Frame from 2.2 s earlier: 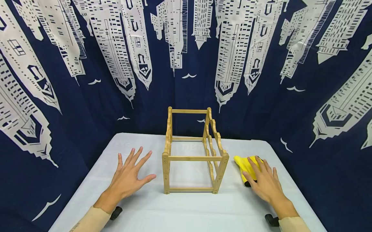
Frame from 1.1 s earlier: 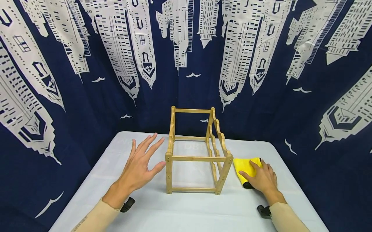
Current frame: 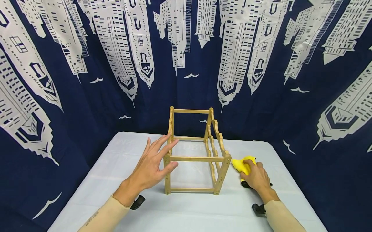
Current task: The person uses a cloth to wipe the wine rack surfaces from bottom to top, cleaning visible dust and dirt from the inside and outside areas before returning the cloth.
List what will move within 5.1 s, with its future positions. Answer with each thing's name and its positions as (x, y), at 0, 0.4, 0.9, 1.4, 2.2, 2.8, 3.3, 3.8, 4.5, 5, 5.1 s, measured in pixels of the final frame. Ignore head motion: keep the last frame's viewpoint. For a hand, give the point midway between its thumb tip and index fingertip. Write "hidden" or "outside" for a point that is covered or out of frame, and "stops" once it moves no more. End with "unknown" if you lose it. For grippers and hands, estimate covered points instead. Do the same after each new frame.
yellow cloth with black edge: (244, 167) (246, 164) (252, 158) (252, 158) (197, 180) (186, 177) (184, 174) (178, 178) (178, 189) (179, 175) (180, 175)
right hand: (247, 167) (250, 163) (257, 160) (255, 161) (202, 180) (188, 169) (187, 167) (177, 171) (175, 182) (180, 166) (180, 168)

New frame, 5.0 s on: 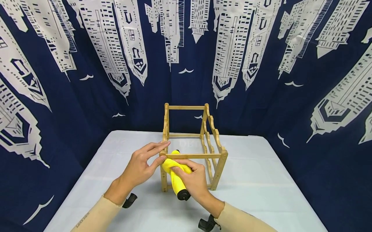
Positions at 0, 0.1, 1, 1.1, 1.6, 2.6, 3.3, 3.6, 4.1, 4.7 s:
yellow cloth with black edge: (176, 173) (177, 173) (178, 189) (180, 189) (177, 190) (181, 190) (207, 192) (210, 190) (179, 189) (180, 183)
right hand: (176, 164) (176, 166) (175, 185) (177, 185) (179, 186) (182, 188) (208, 186) (212, 184) (181, 182) (180, 177)

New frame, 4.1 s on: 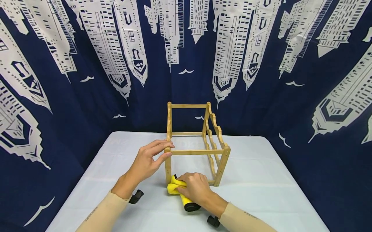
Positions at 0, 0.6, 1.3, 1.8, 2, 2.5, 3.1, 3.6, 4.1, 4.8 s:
yellow cloth with black edge: (179, 190) (180, 183) (196, 180) (230, 168) (241, 164) (233, 162) (227, 180) (224, 189) (227, 181) (236, 161)
right hand: (182, 183) (181, 178) (199, 174) (238, 163) (250, 158) (240, 162) (233, 178) (229, 186) (233, 176) (243, 157)

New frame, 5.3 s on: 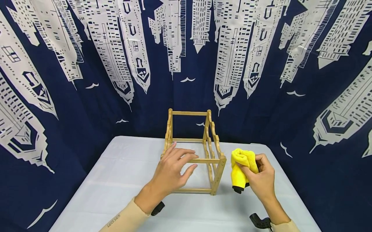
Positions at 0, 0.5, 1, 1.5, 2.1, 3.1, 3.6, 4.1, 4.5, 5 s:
yellow cloth with black edge: (242, 167) (242, 166) (242, 168) (240, 172) (232, 172) (219, 176) (210, 179) (200, 184) (184, 190) (173, 191)
wooden wine rack: (191, 152) (191, 152) (189, 153) (186, 152) (183, 150) (189, 150) (195, 152) (201, 154) stops
left hand: (200, 161) (231, 159) (225, 162) (212, 169) (193, 168) (176, 161) (171, 157) stops
right hand: (248, 162) (249, 162) (248, 164) (246, 167) (238, 168) (224, 172) (215, 175) (205, 180) (187, 185) (175, 185)

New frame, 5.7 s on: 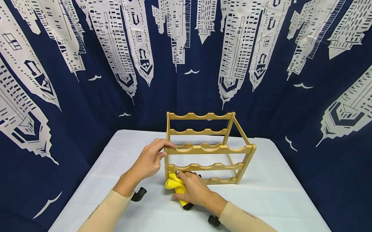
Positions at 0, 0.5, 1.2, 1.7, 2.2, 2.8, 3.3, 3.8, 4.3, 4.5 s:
yellow cloth with black edge: (177, 186) (177, 185) (177, 184) (179, 184) (186, 184) (207, 183) (222, 183) (232, 183) (229, 185) (225, 180)
right hand: (178, 186) (182, 183) (180, 185) (182, 185) (189, 185) (211, 184) (226, 183) (237, 183) (234, 187) (228, 183)

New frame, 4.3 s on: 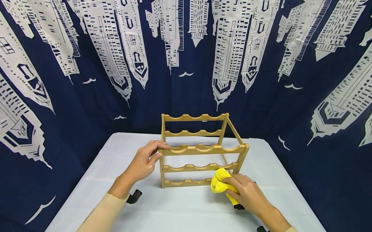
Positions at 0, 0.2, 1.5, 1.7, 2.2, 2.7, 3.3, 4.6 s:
yellow cloth with black edge: (223, 184) (219, 179) (176, 169) (172, 170) (170, 172) (174, 175) (191, 171) (217, 171)
right hand: (229, 187) (222, 182) (179, 165) (174, 164) (172, 168) (179, 175) (195, 168) (222, 168)

